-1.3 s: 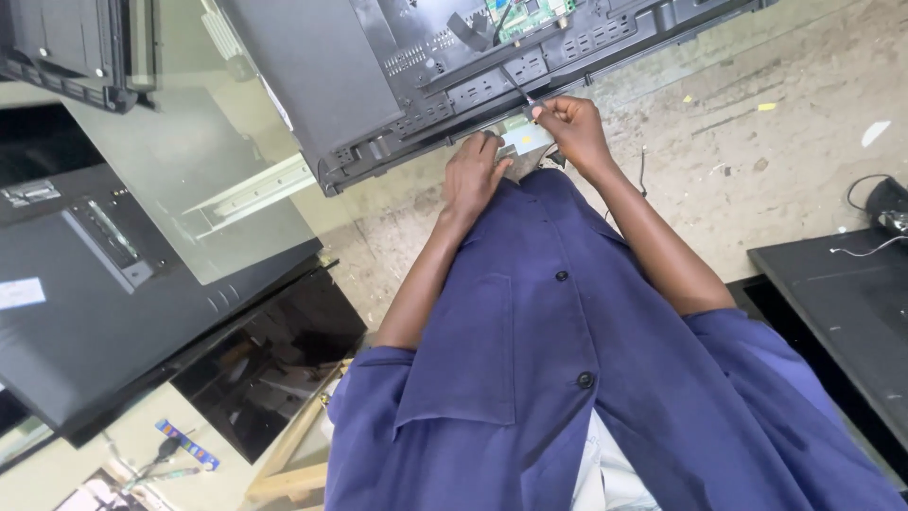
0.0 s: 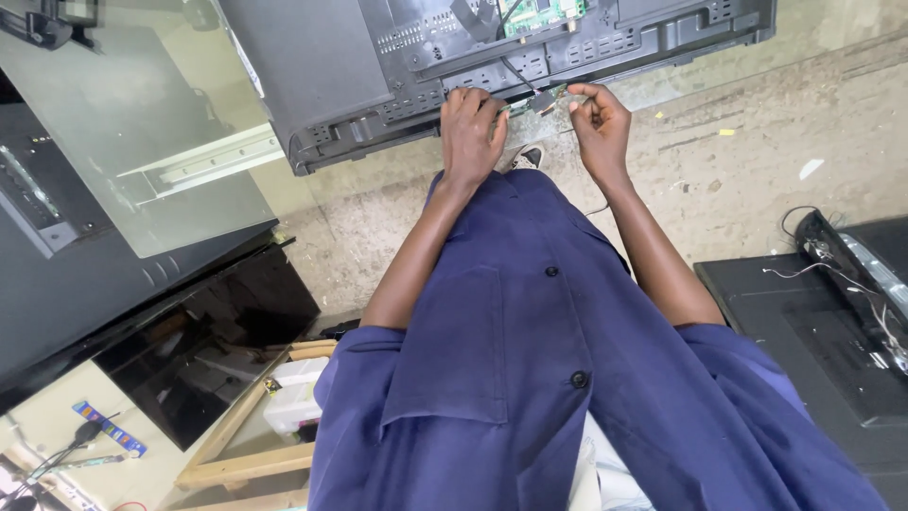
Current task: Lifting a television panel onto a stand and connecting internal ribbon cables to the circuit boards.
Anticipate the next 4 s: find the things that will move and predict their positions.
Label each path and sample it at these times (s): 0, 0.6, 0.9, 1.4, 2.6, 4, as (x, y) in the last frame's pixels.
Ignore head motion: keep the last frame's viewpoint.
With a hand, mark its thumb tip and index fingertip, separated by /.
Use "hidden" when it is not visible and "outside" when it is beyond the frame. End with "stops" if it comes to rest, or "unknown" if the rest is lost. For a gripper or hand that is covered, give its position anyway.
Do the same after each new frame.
right hand: (573, 100)/(568, 90) (561, 86)/(557, 80) (561, 84)/(558, 81) (560, 89)/(560, 83) (586, 90)/(585, 92) (529, 128)/(519, 113)

